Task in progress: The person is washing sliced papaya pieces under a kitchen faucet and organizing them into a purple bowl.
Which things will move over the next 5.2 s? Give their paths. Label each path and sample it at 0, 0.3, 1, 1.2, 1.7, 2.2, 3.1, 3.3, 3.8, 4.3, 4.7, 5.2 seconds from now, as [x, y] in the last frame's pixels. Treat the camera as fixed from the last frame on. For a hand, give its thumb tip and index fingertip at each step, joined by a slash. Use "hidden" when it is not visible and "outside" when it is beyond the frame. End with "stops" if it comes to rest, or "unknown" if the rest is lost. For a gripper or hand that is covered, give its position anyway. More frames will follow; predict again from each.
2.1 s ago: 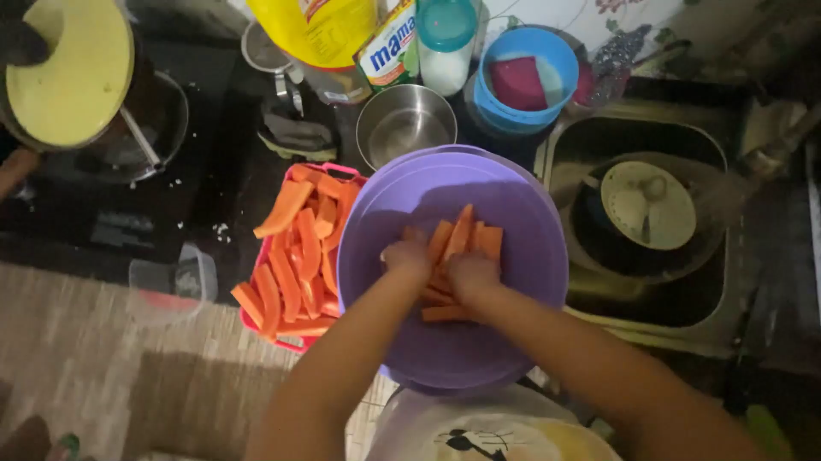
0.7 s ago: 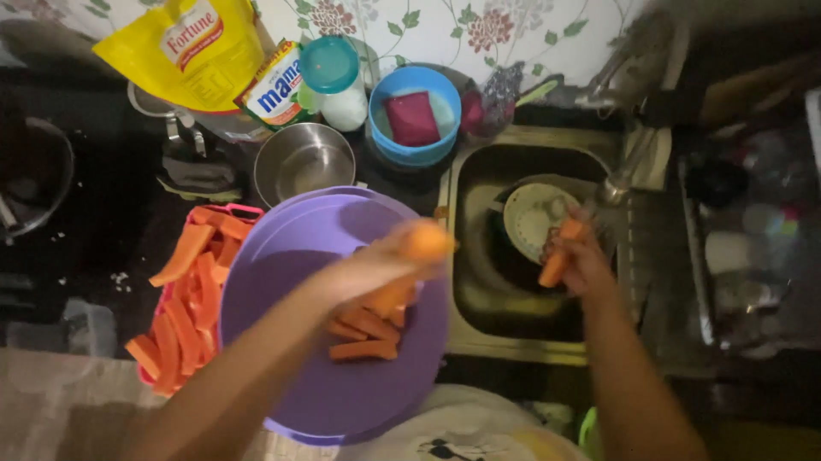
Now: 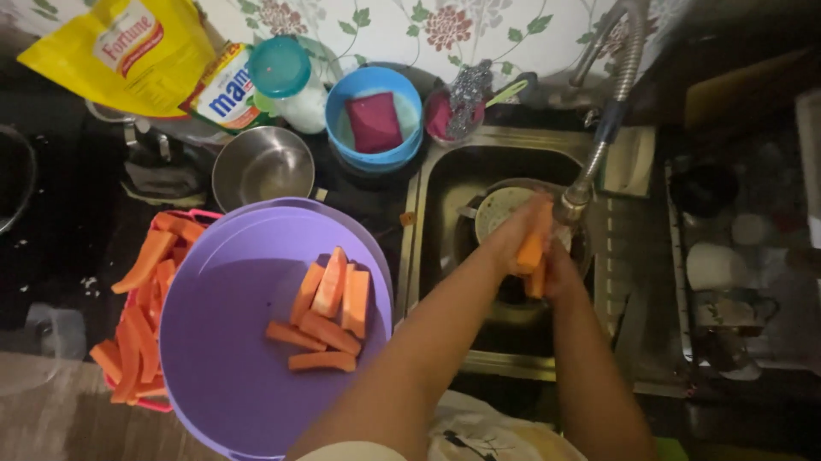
papaya slice: [534, 237] [535, 235] [538, 242] [528, 247] [525, 254] [514, 268] [381, 327] [350, 326] [299, 324] [268, 322] stops
papaya slice: [536, 278] [534, 279] [527, 281] [521, 283] hidden hidden [505, 269] [372, 291] [326, 239] [289, 272] stops
left hand: [547, 206]/[555, 212] [532, 205]/[552, 216] [541, 192]/[540, 210] [538, 204]/[538, 209] [537, 213]/[538, 219] [536, 244]/[529, 246] [392, 354]/[414, 322] [277, 282]/[279, 274] [290, 305]/[289, 299] [309, 310]/[313, 307] [345, 327]/[348, 307] [377, 330]/[381, 326]
right hand: [542, 230]/[523, 239] [543, 225]/[527, 229] [537, 215]/[515, 229] [529, 209]/[514, 228] [538, 207]/[543, 220] [511, 238]/[504, 237] [512, 290]/[506, 256] [390, 307]/[352, 272] [303, 259]/[306, 260] [312, 296]/[315, 293] [306, 303]/[308, 292] [342, 307]/[323, 284]

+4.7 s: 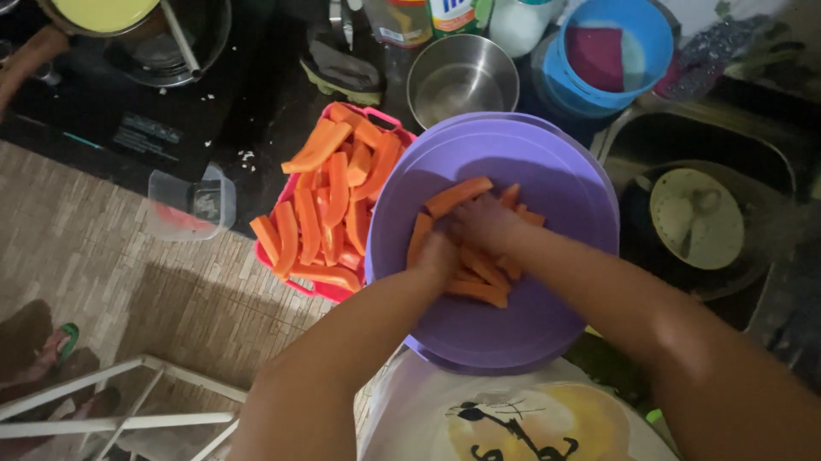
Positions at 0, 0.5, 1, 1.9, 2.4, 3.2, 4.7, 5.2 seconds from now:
papaya slice: hidden hidden [458, 272] [713, 225] [748, 247] [751, 205] [806, 171] [606, 202]
papaya slice: hidden hidden hidden [732, 270] hidden hidden [763, 239] [750, 243]
left hand: [459, 266]/[463, 248] [488, 278]/[489, 275] [423, 287]/[428, 272] [747, 230]/[731, 219] [788, 213]/[773, 199] [778, 165]/[716, 178] outside [466, 231]/[475, 227]
right hand: [456, 232]/[456, 222] [477, 246]/[460, 218] [437, 228]/[450, 221] [737, 260]/[711, 248] [726, 217]/[714, 198] [734, 210]/[705, 201] [772, 213]/[776, 220] [724, 234]/[748, 202]

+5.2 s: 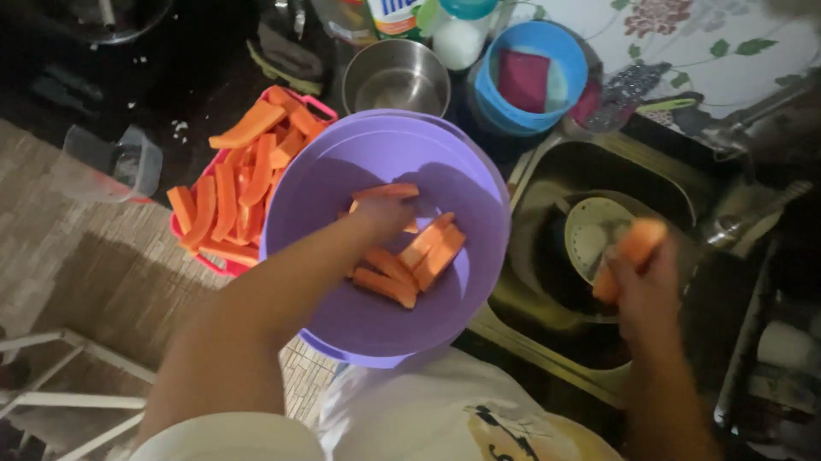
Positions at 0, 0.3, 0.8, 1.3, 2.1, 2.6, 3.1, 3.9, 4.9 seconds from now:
papaya slice: [501, 201] [444, 207] [378, 215] stops
papaya slice: [629, 259] [420, 201] [390, 229] stops
bunch of papaya slices: hidden hidden hidden [409, 293] [354, 300] [330, 218] [388, 192] [633, 256] [638, 206]
bunch of papaya slices: hidden hidden hidden [427, 279] [430, 298] [431, 309] [549, 264] [610, 270] [638, 252]
left hand: [392, 225]/[404, 224] [409, 226]/[401, 209] [400, 259]/[396, 254] [410, 264]/[411, 267] [352, 318]/[361, 308] [346, 230]/[366, 218] [398, 201]/[436, 168] [669, 262]/[665, 238] [679, 218]/[663, 219]
right hand: [613, 251]/[638, 224] [437, 205]/[419, 188] [423, 223]/[421, 218] [438, 294]/[414, 249] [438, 354]/[410, 336] [428, 328]/[436, 314] [545, 273]/[513, 230] [642, 252]/[625, 251] [669, 255]/[629, 230]

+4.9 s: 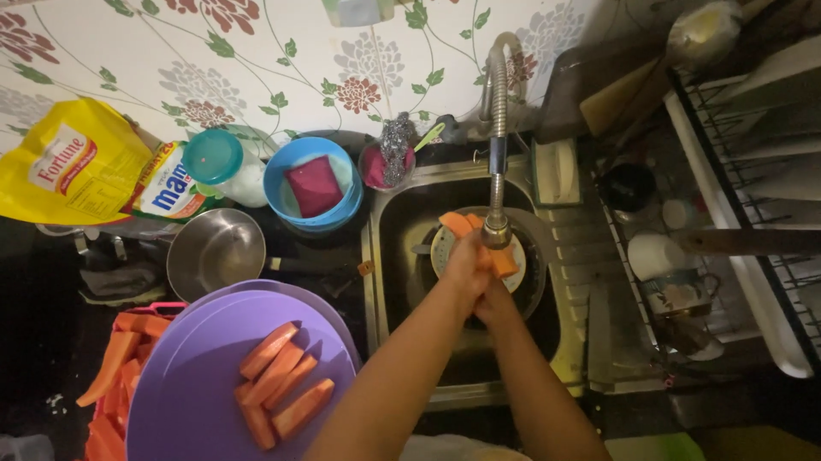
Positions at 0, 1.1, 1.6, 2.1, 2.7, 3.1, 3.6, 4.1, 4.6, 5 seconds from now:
bunch of papaya slices: [464, 233] [430, 283] [409, 276] [387, 259] [396, 260] [366, 259] [338, 419] [310, 428] stops
bunch of papaya slices: [502, 261] [505, 261] [478, 288] [478, 288] [488, 286] [485, 291] [262, 358] [302, 345] stops
left hand: [499, 224]/[490, 230] [444, 277]/[433, 263] [418, 290]/[409, 265] [400, 271]/[385, 240] [405, 280]/[387, 245] [383, 288]/[369, 250] [320, 443]/[333, 408] outside outside outside
right hand: [522, 250]/[484, 246] [503, 251]/[495, 238] [454, 278]/[479, 287] [446, 290]/[484, 292] [456, 296]/[476, 279] [461, 305]/[485, 301] [249, 387]/[230, 357] [252, 409]/[281, 398] [317, 401]/[309, 398] [267, 415]/[273, 400]

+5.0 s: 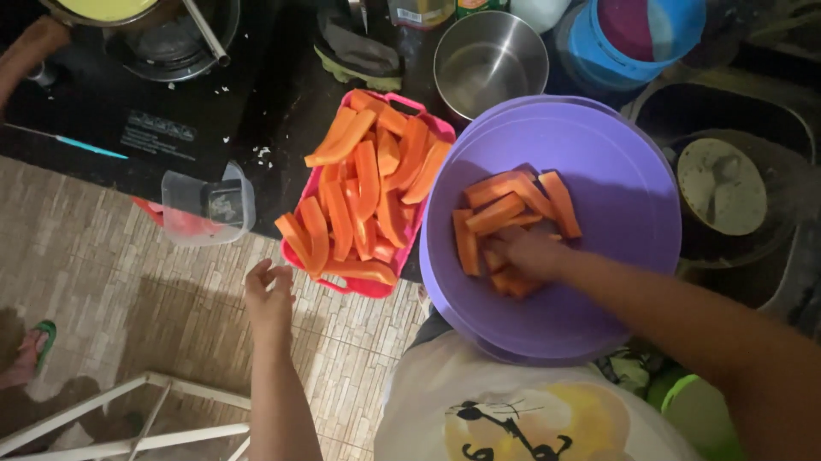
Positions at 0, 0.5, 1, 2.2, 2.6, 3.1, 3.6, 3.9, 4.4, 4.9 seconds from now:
curved papaya slice: [294, 238] [289, 234] [279, 230] [670, 195] [735, 212] [680, 200] [693, 170] [705, 142] [519, 238] [519, 238]
wide papaya slices: hidden [524, 285] [795, 222] [790, 197] [790, 262] [753, 243] [760, 228] outside [585, 215] [406, 148]
left hand: [283, 267]/[265, 261] [297, 244]/[274, 242] [303, 231]/[269, 236] [782, 193]/[761, 187] outside/[812, 165] [766, 189]/[724, 172] [820, 259]/outside [724, 200]/[780, 122] [389, 216]/[358, 166] [349, 285]/[343, 254]
right hand: [494, 250]/[491, 240] [515, 279]/[502, 250] outside/[801, 170] outside/[790, 156] [815, 227]/[802, 232] [762, 219]/[752, 211] [697, 301]/[703, 243] outside [576, 242]/[583, 194] [627, 291]/[648, 271]

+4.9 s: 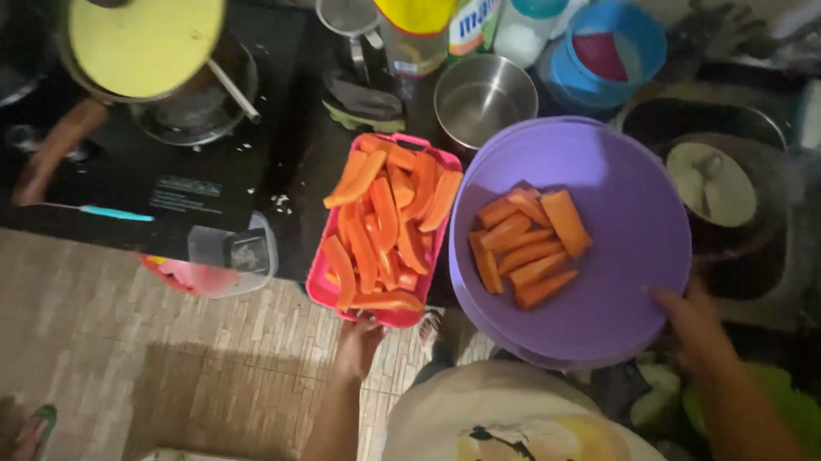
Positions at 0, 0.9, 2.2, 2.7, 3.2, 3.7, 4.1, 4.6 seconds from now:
purple plastic bowl: [571, 243] [718, 197] [371, 188] stops
pink tray of papaya slices: [384, 228] [446, 277] [561, 254] [546, 254] [580, 246] [589, 238] stops
pair of papaya slices: [355, 178] [355, 178] [355, 178] [561, 207] [541, 205] [718, 198] [733, 195] [804, 210]
papaya slice: hidden hidden hidden hidden hidden [593, 207] [600, 187] [724, 203]
left hand: [381, 317]/[370, 289] [442, 377]/[432, 361] [492, 342]/[491, 332] [458, 272]/[448, 261] [532, 270]/[526, 247] [591, 222]/[587, 196] [597, 188]/[605, 178] [735, 169]/[730, 174]
right hand: [648, 290]/[662, 269] [809, 363]/outside [438, 244]/[444, 237] [579, 232]/[588, 207] [584, 218]/[589, 194] [765, 158]/[734, 170] [780, 164]/[757, 157] outside

